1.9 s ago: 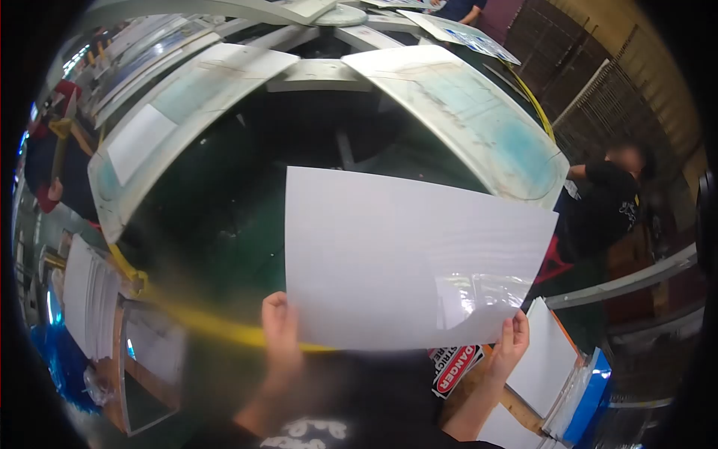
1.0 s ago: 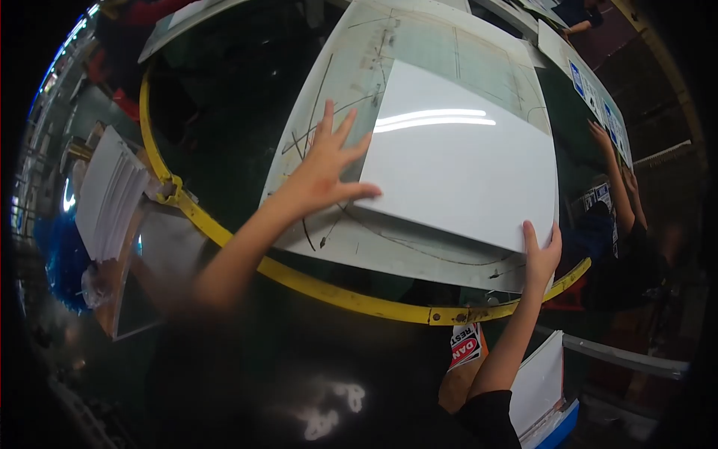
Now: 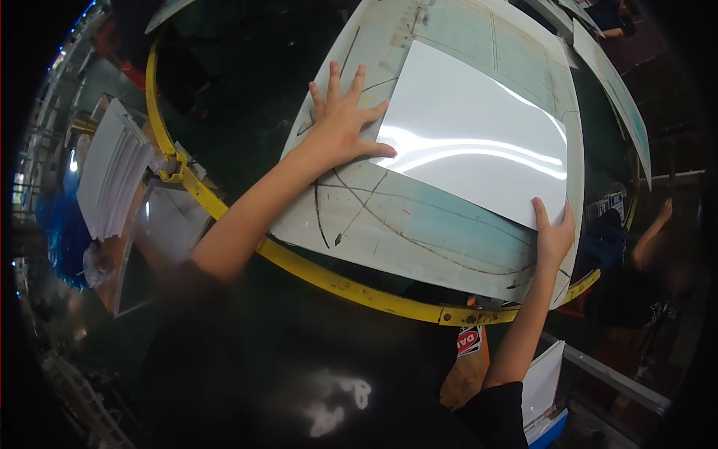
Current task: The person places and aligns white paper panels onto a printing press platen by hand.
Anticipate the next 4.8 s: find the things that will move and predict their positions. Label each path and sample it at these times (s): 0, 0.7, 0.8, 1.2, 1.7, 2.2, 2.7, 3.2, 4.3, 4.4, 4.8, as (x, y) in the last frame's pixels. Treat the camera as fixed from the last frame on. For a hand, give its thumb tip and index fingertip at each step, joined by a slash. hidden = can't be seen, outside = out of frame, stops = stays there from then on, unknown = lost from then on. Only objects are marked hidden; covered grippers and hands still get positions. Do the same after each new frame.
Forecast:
glossy white paper panel: (477, 135) (478, 134) (480, 133) (482, 138) (494, 147) stops
glossy white paper panel: hidden hidden hidden hidden hidden (536, 398) (535, 401) (538, 403) (582, 400) (577, 390) (576, 326)
left hand: (391, 159)/(385, 106) (390, 157)/(387, 114) (390, 157)/(387, 114) (390, 156)/(388, 112) (391, 156)/(394, 112) (438, 337)/(455, 326) (453, 373)/(471, 370) (459, 374)/(475, 372) outside/(526, 424) outside/(515, 433) (459, 399)/(473, 380)
right hand: (539, 200)/(560, 200) (536, 196)/(558, 196) (536, 195)/(558, 194) (533, 197)/(558, 208) (531, 275)/(550, 256) (484, 402)/(510, 399) (493, 401)/(513, 397) (501, 408)/(519, 401) (519, 424)/(517, 439) (506, 415)/(502, 427) (531, 396)/(564, 390)

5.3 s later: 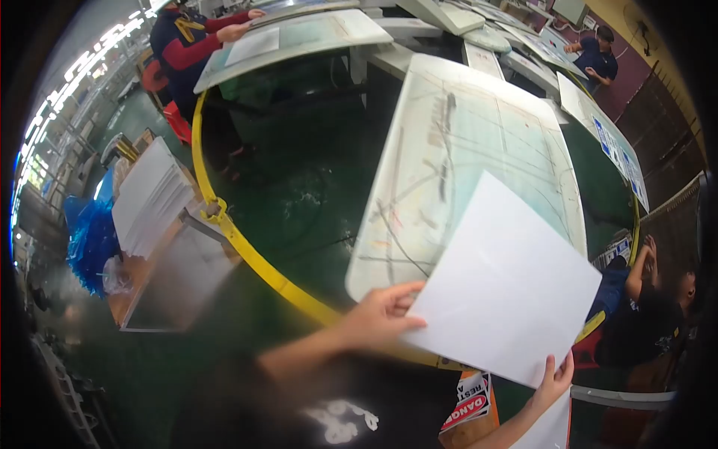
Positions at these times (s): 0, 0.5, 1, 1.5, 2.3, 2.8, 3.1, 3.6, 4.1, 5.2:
glossy white paper panel: (505, 283) (473, 209) (469, 194) (465, 197) (463, 194) (467, 198) stops
left hand: (421, 324)/(428, 285) (400, 222)/(398, 186) (397, 211)/(391, 175) (396, 209)/(389, 177) (394, 211)/(390, 181) (438, 276)/(457, 205) (474, 396)/(532, 352) (459, 420)/(502, 394) (450, 423)/(484, 405) (439, 416)/(469, 409)
right hand: (550, 358)/(569, 349) (529, 269)/(554, 260) (517, 249)/(550, 239) (515, 249)/(547, 238) (510, 252)/(519, 242) (508, 433)/(536, 410) outside/(522, 437) outside/(523, 437) outside/(522, 431) outside/(529, 430)

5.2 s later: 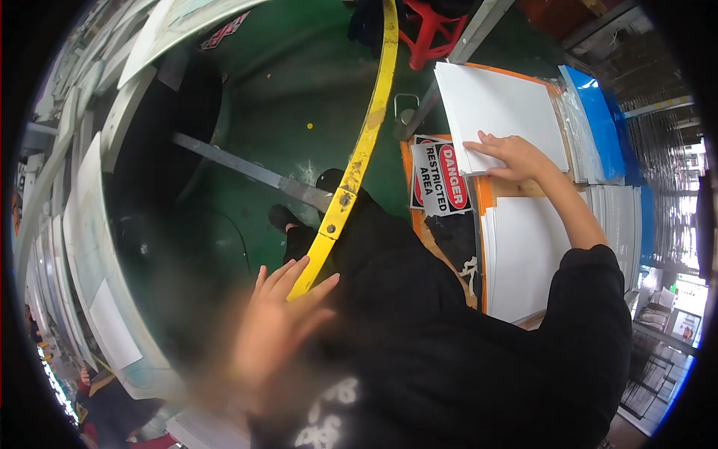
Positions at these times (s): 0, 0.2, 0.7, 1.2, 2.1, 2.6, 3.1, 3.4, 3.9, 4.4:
glossy white paper panel: (499, 118) (507, 117) (518, 84) (172, 164) (150, 200) (154, 202) (159, 199) (173, 186) stops
bundle of white paper panels: hidden hidden hidden hidden hidden hidden hidden (533, 299) (527, 267) (533, 257)
left hand: (328, 318)/(334, 279) (331, 316)/(335, 276) (436, 376)/(416, 238) (199, 323)/(163, 279) (169, 273)/(141, 262) (169, 271)/(141, 262) (168, 273)/(142, 264) (164, 277)/(133, 257) (431, 418)/(476, 373) (489, 334)/(512, 350)
right hand: (498, 170)/(471, 141) (508, 160)/(495, 135) (550, 264)/(556, 268) (310, 156)/(302, 55) (189, 153)/(199, 104) (192, 157)/(203, 106) (205, 156)/(208, 125) (241, 177)/(223, 146) (521, 198)/(520, 194) (521, 186)/(525, 193)

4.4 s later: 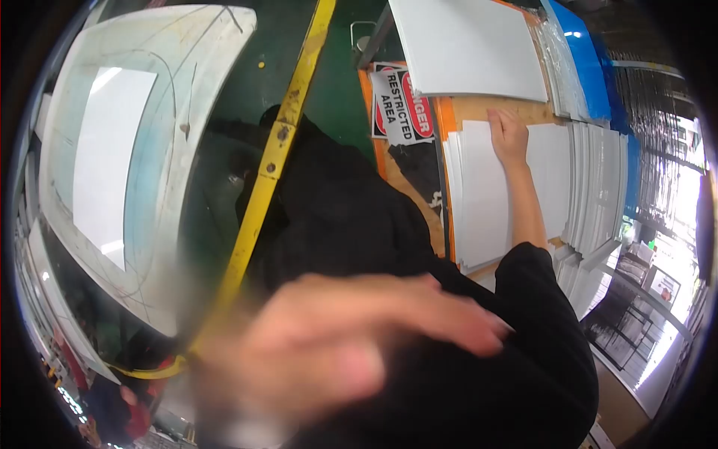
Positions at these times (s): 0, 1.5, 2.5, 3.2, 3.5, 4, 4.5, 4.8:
bundle of white paper panels: (505, 191) (443, 26) (405, 37) stops
glossy white paper panel: hidden hidden outside (63, 196) (80, 205) (90, 205) stops
left hand: (366, 361)/(462, 335) (411, 42)/(382, 31) (430, 243)/(417, 96) (89, 263)/(79, 254) (118, 256)/(99, 254) stops
right hand: (490, 109)/(494, 118) (425, 19)/outside (436, 218)/(465, 177) (115, 92)/(128, 39) (114, 123)/(116, 71) (121, 119)/(126, 68) (127, 118)/(132, 66) (129, 117)/(134, 67)

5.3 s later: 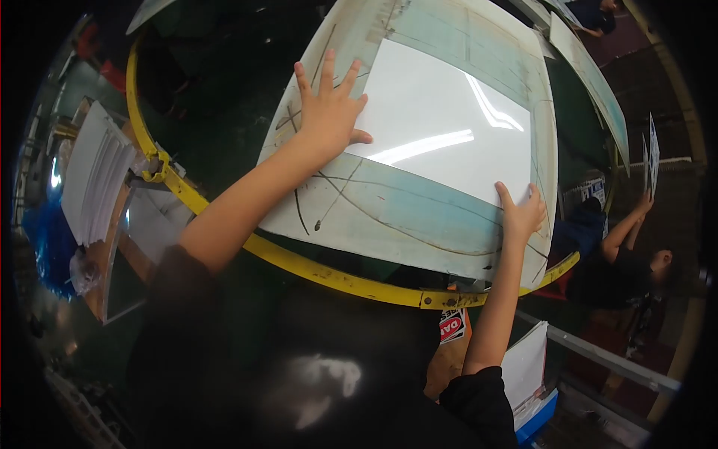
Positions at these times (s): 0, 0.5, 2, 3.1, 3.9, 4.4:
glossy white paper panel: (443, 121) (494, 148) (494, 148) hidden hidden hidden
glossy white paper panel: hidden hidden (525, 403) (473, 171) (445, 122) (443, 126)
left hand: (365, 140)/(363, 102) (394, 186)/(381, 123) (476, 430)/(497, 404) (395, 197)/(397, 162) (362, 140)/(357, 100) (363, 139)/(358, 104)
right hand: (499, 186)/(534, 185) (504, 308)/(524, 299) (500, 436)/(507, 430) (528, 258)/(554, 245) (505, 188)/(539, 179) (501, 186)/(535, 178)

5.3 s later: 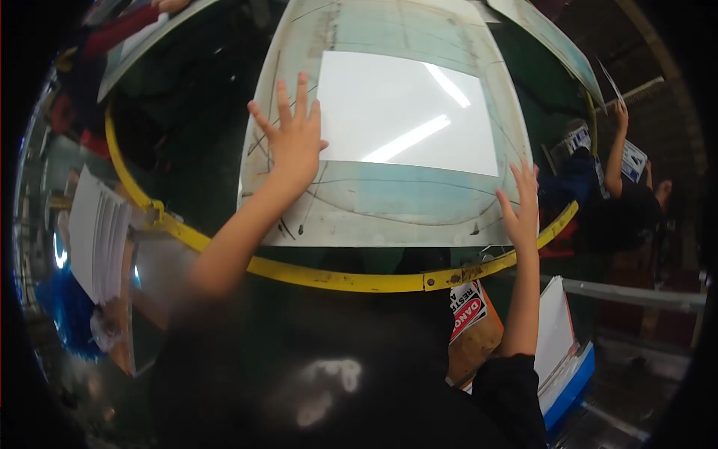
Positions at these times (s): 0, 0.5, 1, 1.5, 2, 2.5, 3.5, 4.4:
glossy white paper panel: (406, 110) (424, 118) (424, 118) (424, 118) (424, 118) (424, 118) hidden hidden
glossy white paper panel: hidden (551, 334) (552, 344) (614, 394) (593, 325) (588, 264) (428, 109) (395, 103)
left hand: (321, 144)/(319, 106) (409, 297)/(412, 257) (426, 322)/(437, 293) (469, 384)/(487, 368) (518, 420)/(549, 381) (497, 360)/(517, 306) (346, 169)/(340, 119) (318, 159)/(311, 120)
right hand: (499, 192)/(512, 167) (501, 353)/(530, 319) (516, 360)/(531, 346) (568, 422)/(579, 415) (519, 395)/(531, 391) (559, 351)/(593, 330) (504, 180)/(533, 166) (471, 157)/(506, 140)

